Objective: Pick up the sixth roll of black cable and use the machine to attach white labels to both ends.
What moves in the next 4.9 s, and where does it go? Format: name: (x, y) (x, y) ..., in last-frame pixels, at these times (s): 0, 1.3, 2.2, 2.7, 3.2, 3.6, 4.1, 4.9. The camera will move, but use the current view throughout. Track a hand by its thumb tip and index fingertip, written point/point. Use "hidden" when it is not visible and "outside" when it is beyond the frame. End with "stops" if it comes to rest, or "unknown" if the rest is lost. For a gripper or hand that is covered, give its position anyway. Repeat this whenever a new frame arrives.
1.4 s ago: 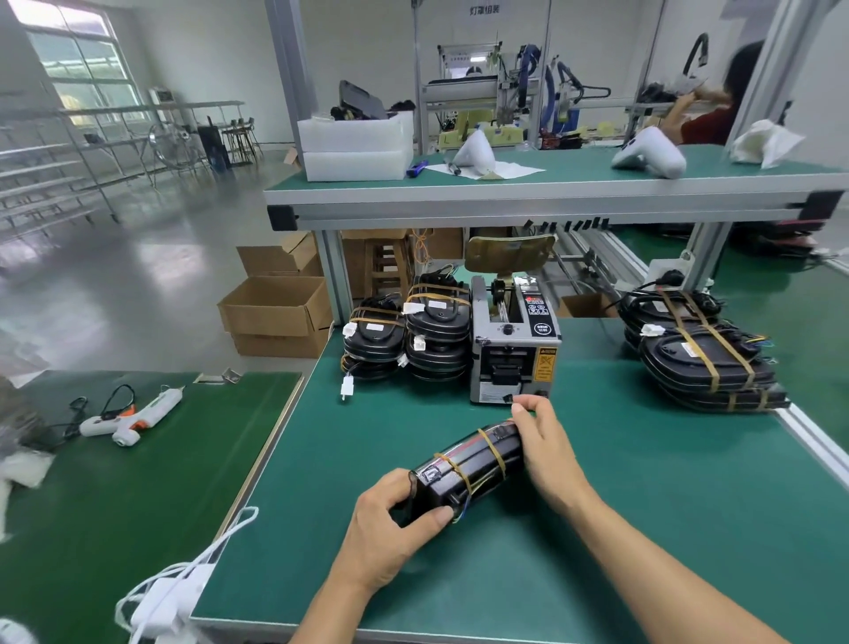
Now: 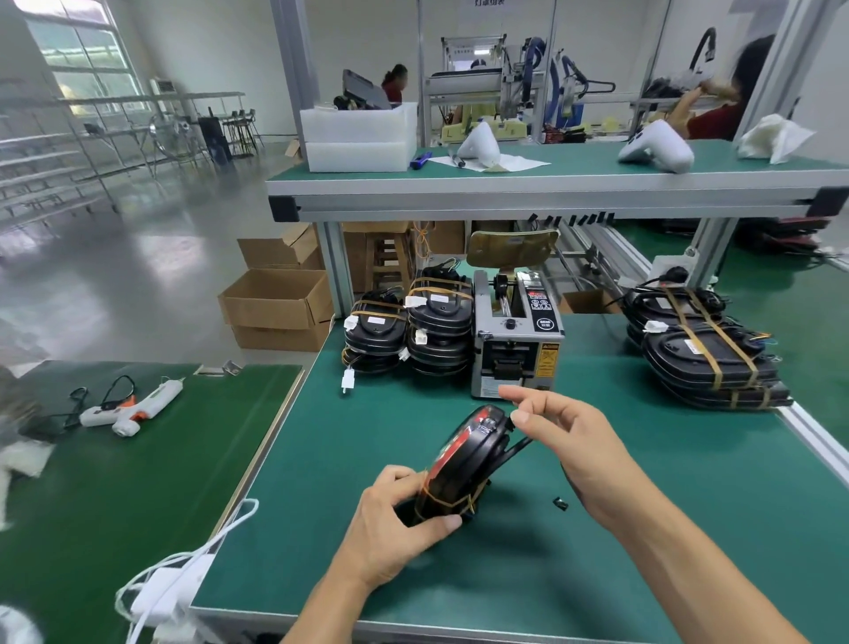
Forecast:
right hand: (512, 417)/(519, 430) (493, 421)/(495, 437) (491, 426)/(495, 437) (496, 430)/(494, 434) (501, 435)/(499, 434) (501, 432)/(506, 426) (499, 416)/(498, 408) (532, 364)/(525, 365)

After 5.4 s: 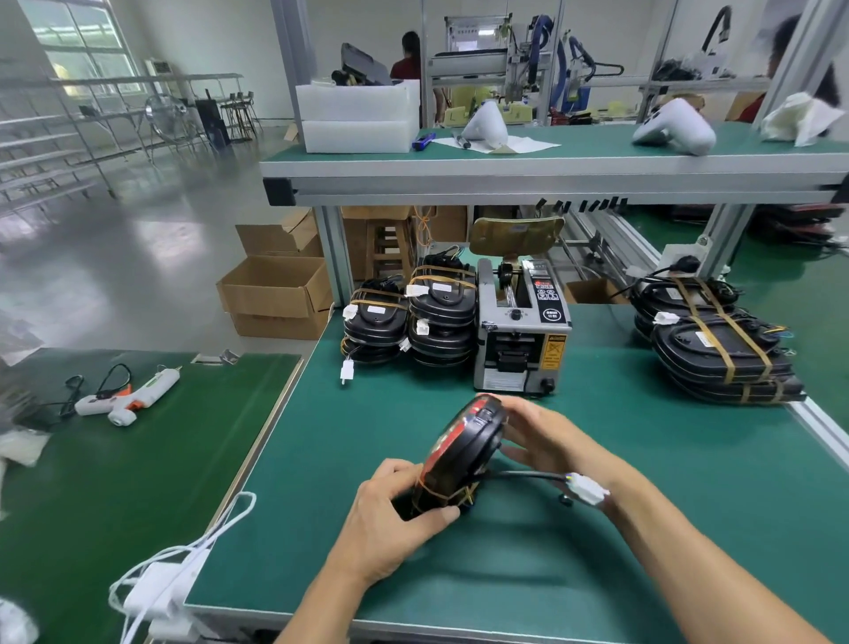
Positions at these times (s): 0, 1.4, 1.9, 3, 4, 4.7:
black oval cable unit with rubber bands: (459, 455) (476, 455) (476, 451) (472, 447) stops
left hand: (455, 512)/(450, 486) (453, 519)/(443, 451) stops
right hand: (500, 402)/(478, 402) (531, 362)/(522, 364) (527, 361)/(520, 365) (517, 351)/(531, 356) (461, 444)/(459, 451) (462, 444)/(458, 442)

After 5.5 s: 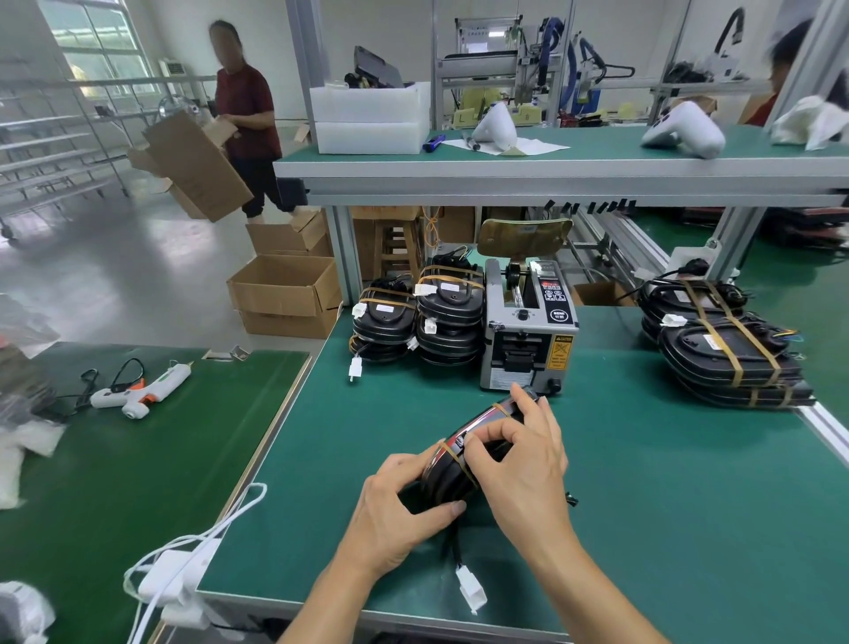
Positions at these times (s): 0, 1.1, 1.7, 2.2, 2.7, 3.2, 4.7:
right hand: (468, 442)/(470, 454) (470, 439)/(482, 424) (505, 394)/(519, 371) (537, 357)/(523, 358) (525, 353)/(523, 355) (522, 352)/(529, 360) (529, 398)/(533, 407)

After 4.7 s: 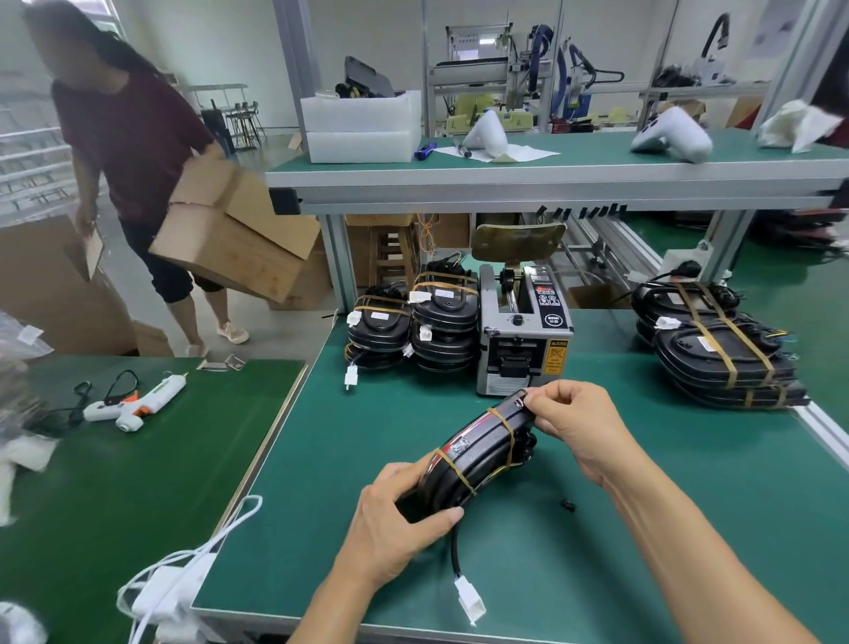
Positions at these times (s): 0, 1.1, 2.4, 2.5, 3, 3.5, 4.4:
black oval cable unit with rubber bands: (478, 451) (478, 453) (444, 462) (434, 465) (445, 457) stops
left hand: (456, 519)/(447, 455) (456, 519)/(447, 457) (452, 496)/(429, 433) (444, 489)/(431, 435) (441, 498)/(434, 479) stops
right hand: (525, 404)/(529, 413) (534, 399)/(531, 397) (439, 423)/(449, 373) (421, 433)/(430, 378) (539, 360)/(527, 364) (530, 362)/(517, 371) (524, 363)/(520, 367)

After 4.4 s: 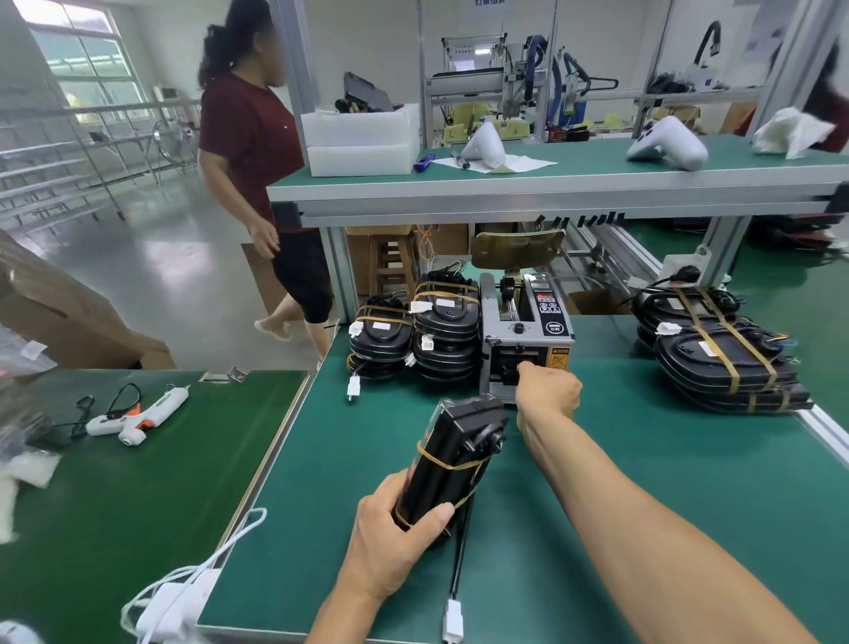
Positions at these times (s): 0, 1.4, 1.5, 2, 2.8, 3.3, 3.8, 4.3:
left hand: (447, 509)/(438, 493) (446, 510)/(435, 489) (446, 510)/(435, 489) (447, 510)/(434, 492) (446, 511)/(436, 485) (446, 512)/(434, 494) (436, 495)/(433, 471) (432, 492)/(432, 471)
right hand: (526, 371)/(522, 375) (480, 402)/(478, 412) (481, 402)/(480, 414) (481, 405)/(486, 416) (480, 391)/(483, 400) (463, 400)/(485, 378) (500, 416)/(495, 402) (482, 408)/(490, 385)

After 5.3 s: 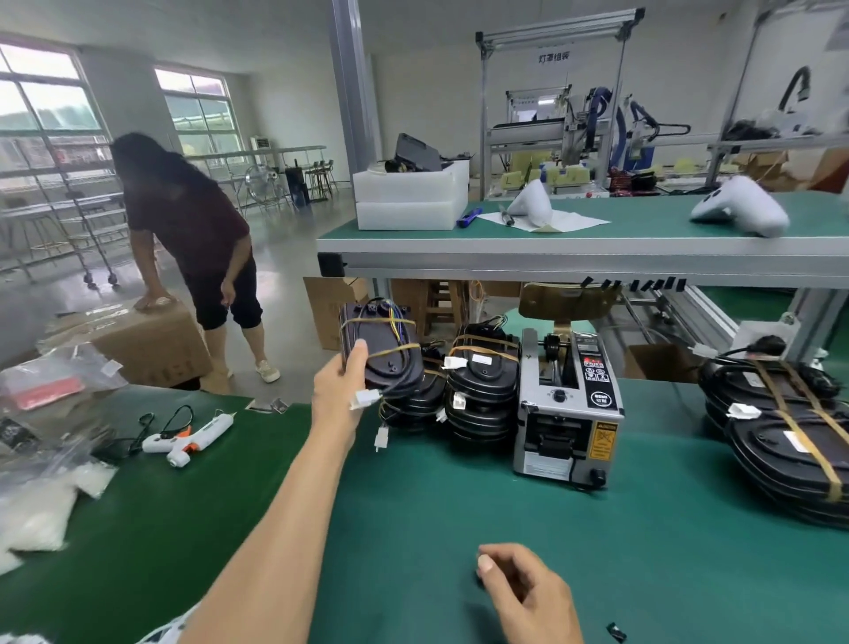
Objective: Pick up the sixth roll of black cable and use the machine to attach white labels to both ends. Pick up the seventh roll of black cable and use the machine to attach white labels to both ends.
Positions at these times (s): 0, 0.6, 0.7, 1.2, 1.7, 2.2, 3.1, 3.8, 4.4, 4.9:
black oval cable unit with rubber bands: (381, 348) (417, 345) stops
black oval cable unit with wide rubber bands: (809, 451) (809, 451) (809, 451) (809, 451) (809, 451) (809, 451) (809, 451) (817, 450) (811, 459) (542, 488)
left hand: (361, 343)/(365, 373) (403, 328)/(397, 355) (404, 328)/(393, 354) (402, 335)/(406, 364) (344, 352)/(361, 357) (443, 539)/(460, 563) (456, 558)/(467, 581) (454, 559)/(461, 580) (455, 561)/(462, 580) (433, 538)/(449, 535)
right hand: (478, 570)/(476, 569) (473, 569)/(472, 568) (473, 569)/(473, 569) (475, 567)/(475, 568) (477, 567)/(477, 570) (478, 568)/(476, 580) (742, 485)/(725, 494) (782, 453)/(761, 469) (781, 485)/(760, 499) (611, 526)/(605, 488)

